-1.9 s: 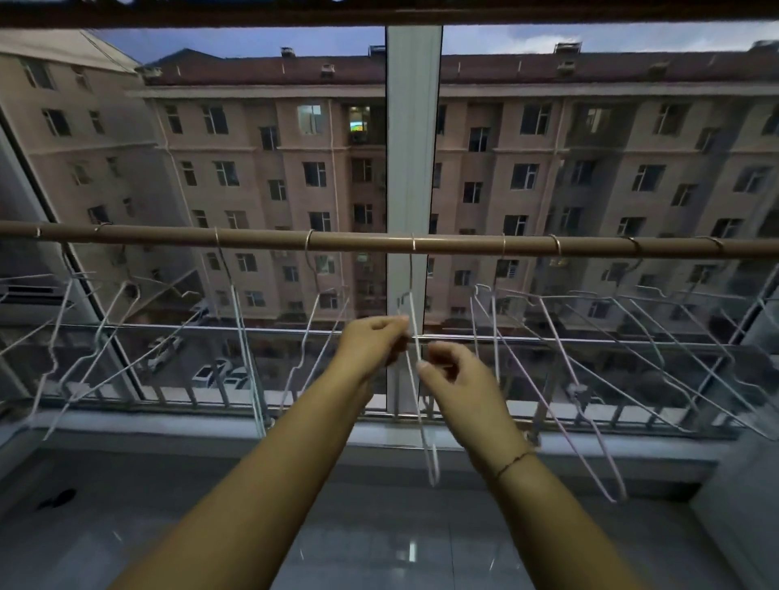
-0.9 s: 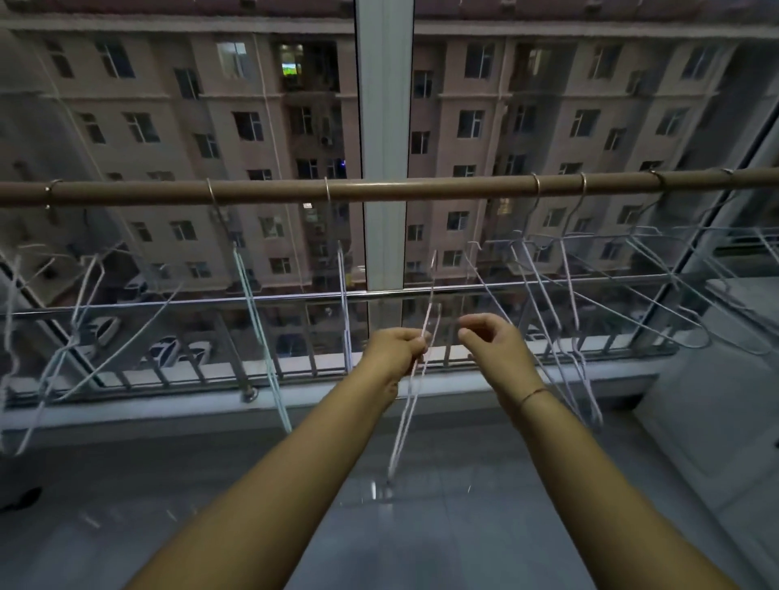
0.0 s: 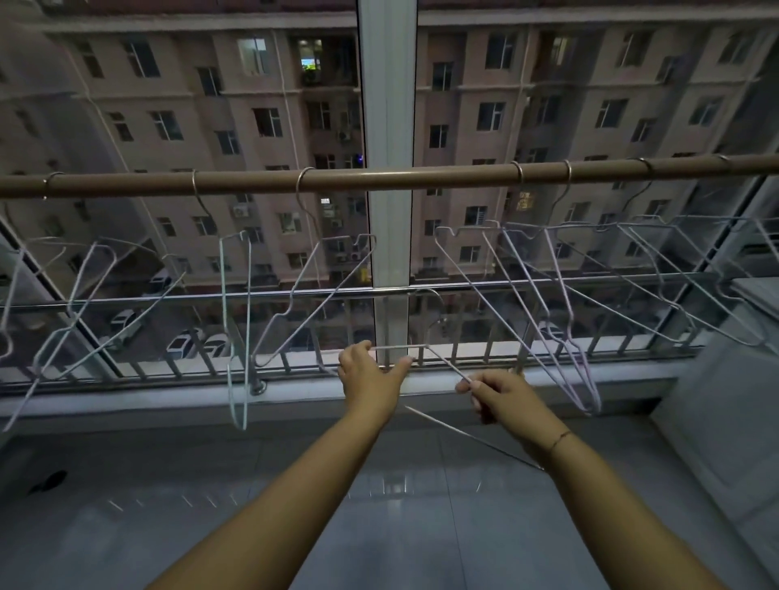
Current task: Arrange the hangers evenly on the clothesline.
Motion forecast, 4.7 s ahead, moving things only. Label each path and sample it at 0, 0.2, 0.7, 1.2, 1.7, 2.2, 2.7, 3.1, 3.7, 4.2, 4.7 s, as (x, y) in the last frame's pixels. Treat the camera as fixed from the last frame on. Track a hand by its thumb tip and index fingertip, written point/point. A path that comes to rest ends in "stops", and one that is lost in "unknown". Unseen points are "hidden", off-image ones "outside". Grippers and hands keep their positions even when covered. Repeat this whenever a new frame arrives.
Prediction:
pale pink wire hanger: (444, 392) (456, 379) (470, 330) (467, 317) (435, 291) stops
gray-green wire hanger: (97, 304) (97, 304) (97, 304) (97, 304) (97, 304) (97, 304) (97, 304) (89, 314) (98, 285) (130, 329) (149, 375)
left hand: (406, 353)/(372, 342) (452, 344)/(455, 351) (459, 266)/(470, 263) (455, 258)/(471, 269) (346, 265)/(346, 254) (140, 230)/(144, 213) (47, 257)/(57, 240) (68, 272)/(84, 270) (102, 248)/(98, 243) (104, 331)/(127, 322) (106, 344)/(122, 343)
right hand: (473, 381)/(456, 392) (469, 378)/(448, 382) (463, 305)/(439, 298) (457, 284)/(435, 291) (428, 272)/(444, 226) (169, 299)/(174, 259) (45, 324)/(70, 302) (47, 326)/(55, 314) (53, 290)/(53, 286) (144, 327)/(154, 310) (164, 365)/(156, 383)

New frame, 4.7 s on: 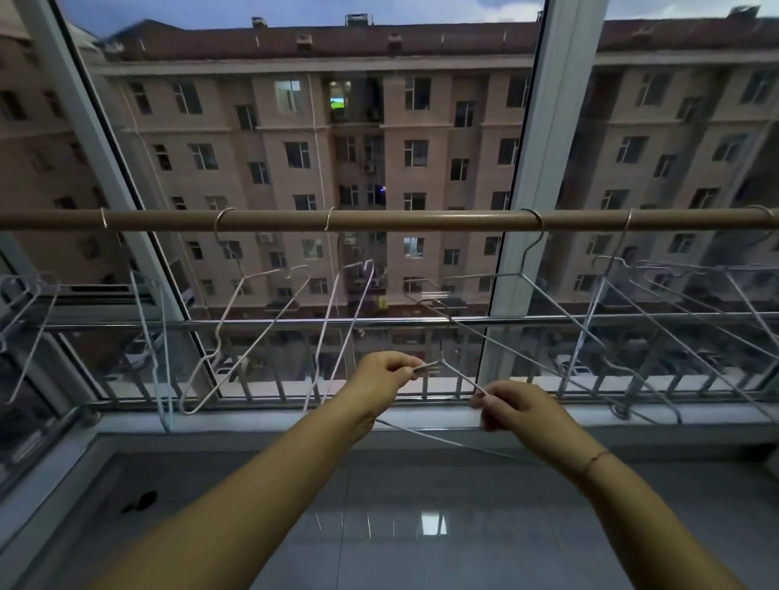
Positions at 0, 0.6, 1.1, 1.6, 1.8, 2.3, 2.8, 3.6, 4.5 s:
gray-green wire hanger: (450, 401) (478, 337) (442, 335) (441, 328) stops
lilac wire hanger: (337, 335) (337, 335) (337, 335) (337, 335) (331, 339) (339, 330) (318, 388) (366, 403) (375, 354)
left hand: (409, 369)/(427, 368) (477, 285)/(488, 295) (429, 286)/(439, 290) (313, 267)/(314, 255) (318, 296)/(330, 300) (334, 274)/(337, 277) (321, 348)/(331, 347) (311, 356)/(306, 353) (361, 281)/(367, 293)
right hand: (482, 393)/(472, 410) (486, 321)/(461, 321) (448, 325)/(428, 330) (365, 326)/(364, 306) (317, 340)/(312, 339) (317, 303)/(305, 306) (359, 341)/(361, 324) (391, 395)/(379, 410) (354, 322)/(335, 319)

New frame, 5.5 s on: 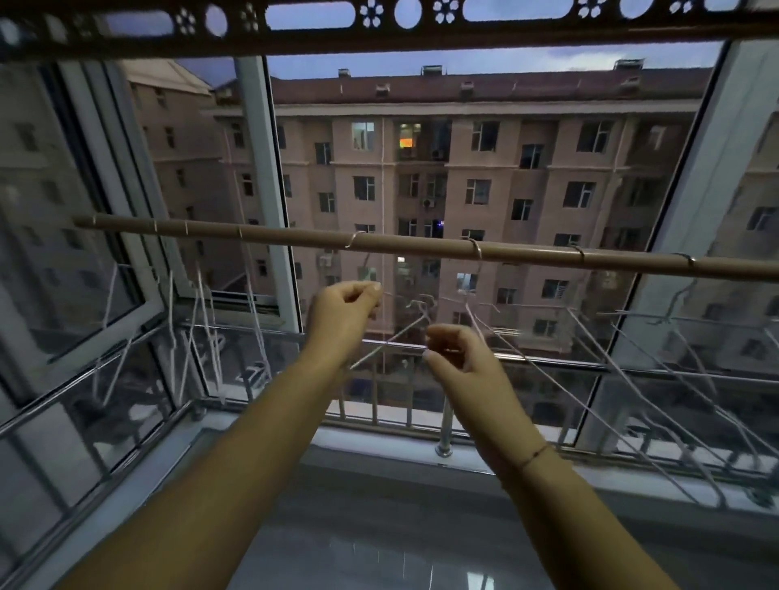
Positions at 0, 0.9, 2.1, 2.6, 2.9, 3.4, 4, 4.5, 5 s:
mint green wire hanger: (365, 328) (359, 343) (383, 406) (396, 385) (394, 364) (380, 361) (370, 337) stops
left hand: (377, 283)/(382, 284) (366, 300)/(374, 293) (346, 377)/(357, 372) (383, 331)/(393, 336) (380, 292)/(389, 297) (346, 301)/(353, 297) (174, 273)/(176, 264) (180, 286)/(173, 277) (190, 284)/(200, 287)
right hand: (424, 348)/(422, 324) (346, 318)/(343, 315) (418, 400)/(411, 416) (399, 375)/(380, 366) (387, 329)/(367, 320) (382, 336)/(388, 316) (182, 314)/(183, 288) (179, 331)/(186, 318) (179, 318)/(163, 316)

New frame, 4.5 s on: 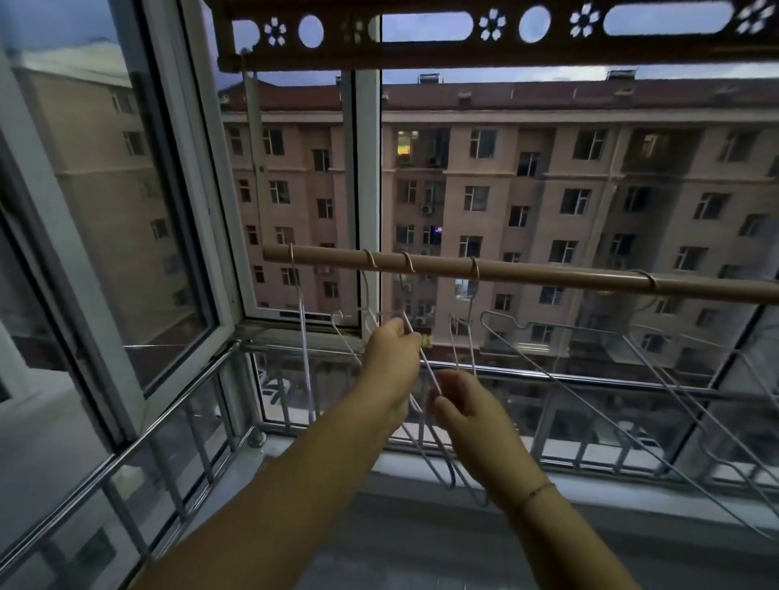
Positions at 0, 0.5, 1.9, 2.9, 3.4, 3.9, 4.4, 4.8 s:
pinkish white wire hanger: (422, 383) (428, 387) (447, 510) (469, 425) (464, 396) (468, 411) (401, 371) (401, 371)
pinkish white wire hanger: (383, 383) (383, 383) (383, 383) (383, 383) (383, 383) (383, 383) (402, 395) (382, 378)
left hand: (415, 335)/(427, 327) (415, 330)/(429, 334) (384, 456)/(369, 448) (452, 334)/(456, 332) (452, 316)/(454, 316) (378, 300)/(369, 286) (382, 336)/(389, 340) (376, 316)/(380, 315)
right hand: (435, 392)/(426, 373) (427, 375)/(407, 373) (456, 492)/(443, 506) (456, 358)/(435, 362) (454, 331)/(434, 337) (458, 357)/(444, 351) (373, 365)/(374, 331) (373, 367)/(363, 352)

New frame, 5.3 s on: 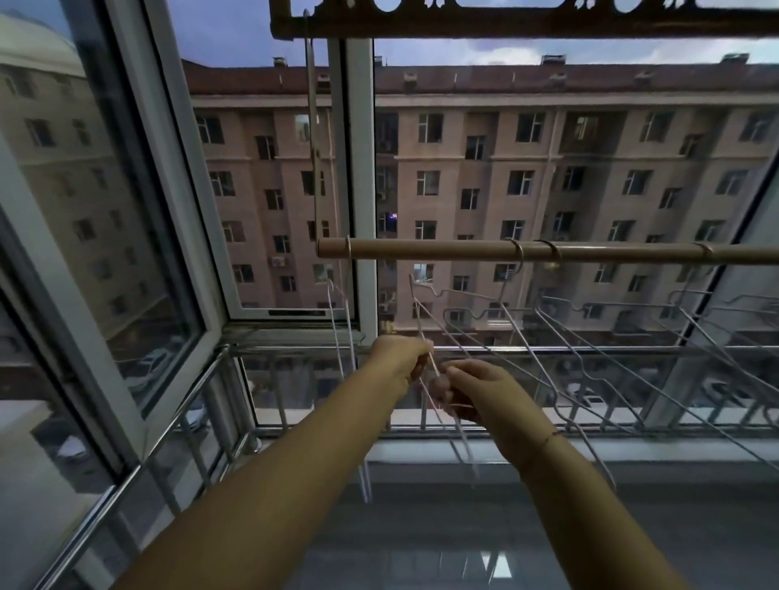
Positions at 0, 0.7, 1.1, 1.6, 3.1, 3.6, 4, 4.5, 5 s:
pinkish white wire hanger: (438, 383) (428, 427) (477, 419) (494, 412) (414, 376) (426, 374) (417, 385) (434, 384) (406, 366)
pale blue wire hanger: (347, 371) (347, 371) (347, 371) (347, 371) (315, 379) (319, 377) (325, 386) (334, 378) (307, 365)
left hand: (433, 348)/(432, 347) (392, 405)/(410, 408) (437, 352)/(425, 347) (469, 330)/(471, 315) (312, 330)/(334, 327) (312, 333)/(325, 323) (327, 335)/(332, 323) (334, 330)/(325, 316) (475, 295)/(479, 276)
right hand: (448, 372)/(431, 372) (458, 411)/(448, 387) (504, 399)/(485, 409) (491, 381)/(461, 369) (412, 334)/(398, 329) (423, 335)/(408, 330) (424, 334)/(409, 330) (440, 335)/(426, 329) (545, 320)/(546, 302)

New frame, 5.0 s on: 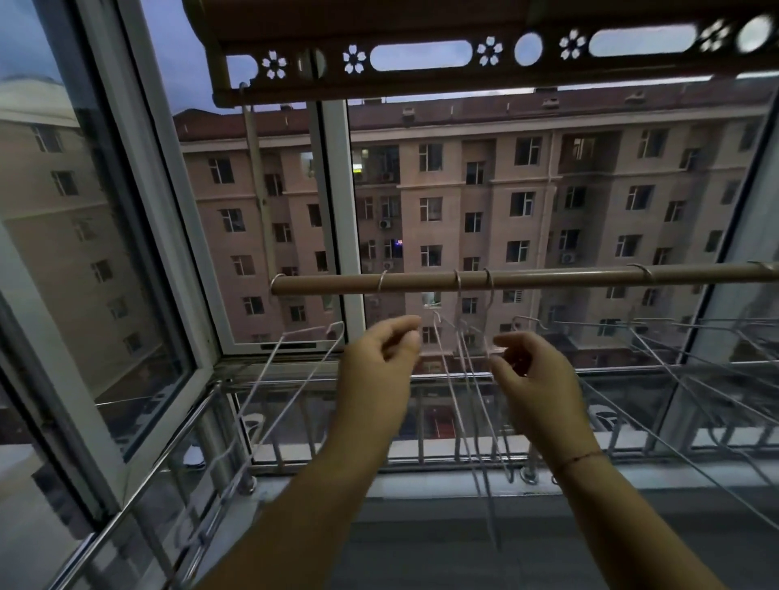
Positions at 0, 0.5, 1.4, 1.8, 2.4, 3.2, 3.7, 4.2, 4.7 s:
light pink wire hanger: hidden (744, 372) (744, 372) (744, 372) (744, 372) (741, 382) (742, 387) (778, 386) outside
mint green wire hanger: (639, 383) (639, 383) (639, 383) (639, 383) (639, 383) (656, 411) (681, 408) (696, 412) (724, 393)
grayish white wire hanger: (487, 389) (479, 389) (544, 396) (553, 395) (518, 386) stops
pinkish white wire hanger: (465, 401) (447, 412) (490, 419) (490, 416) (468, 403) stops
left hand: (411, 331)/(417, 311) (450, 363)/(440, 350) (493, 366)/(502, 366) (493, 361)/(492, 360) (563, 318)/(527, 291) (689, 372)/(648, 355) (703, 373)/(663, 350) (693, 375)/(657, 350) outside/(770, 309)
right hand: (491, 351)/(494, 332) (473, 365)/(466, 371) (554, 359)/(546, 373) (568, 359)/(555, 371) (695, 340)/(682, 331) (756, 368)/(746, 370) (735, 363)/(718, 367) (748, 363)/(726, 363) outside

